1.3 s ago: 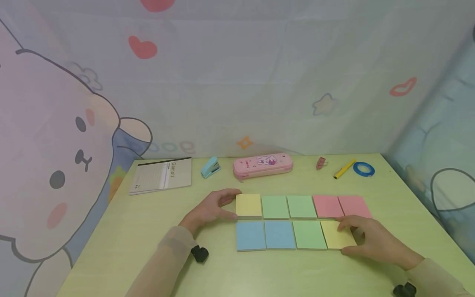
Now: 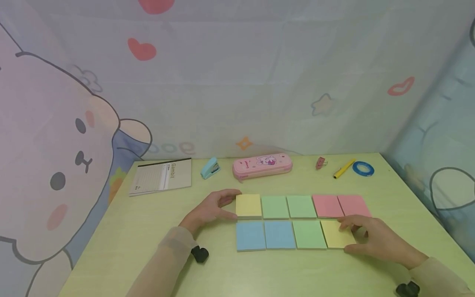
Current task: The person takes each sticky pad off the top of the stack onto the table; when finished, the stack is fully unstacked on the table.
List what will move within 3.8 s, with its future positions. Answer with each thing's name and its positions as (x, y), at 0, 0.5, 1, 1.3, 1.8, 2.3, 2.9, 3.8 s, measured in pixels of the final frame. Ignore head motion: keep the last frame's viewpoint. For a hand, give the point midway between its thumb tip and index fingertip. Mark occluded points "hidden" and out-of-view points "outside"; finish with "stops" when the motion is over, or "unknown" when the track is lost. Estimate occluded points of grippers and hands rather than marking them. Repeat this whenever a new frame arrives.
yellow sticky pad: (249, 205) (249, 205) (249, 205) (248, 205) (254, 203) (310, 211) (376, 233) (369, 234)
right hand: (334, 232) (301, 205) (254, 201) (246, 201) (250, 201) (304, 210) (365, 229) (360, 230)

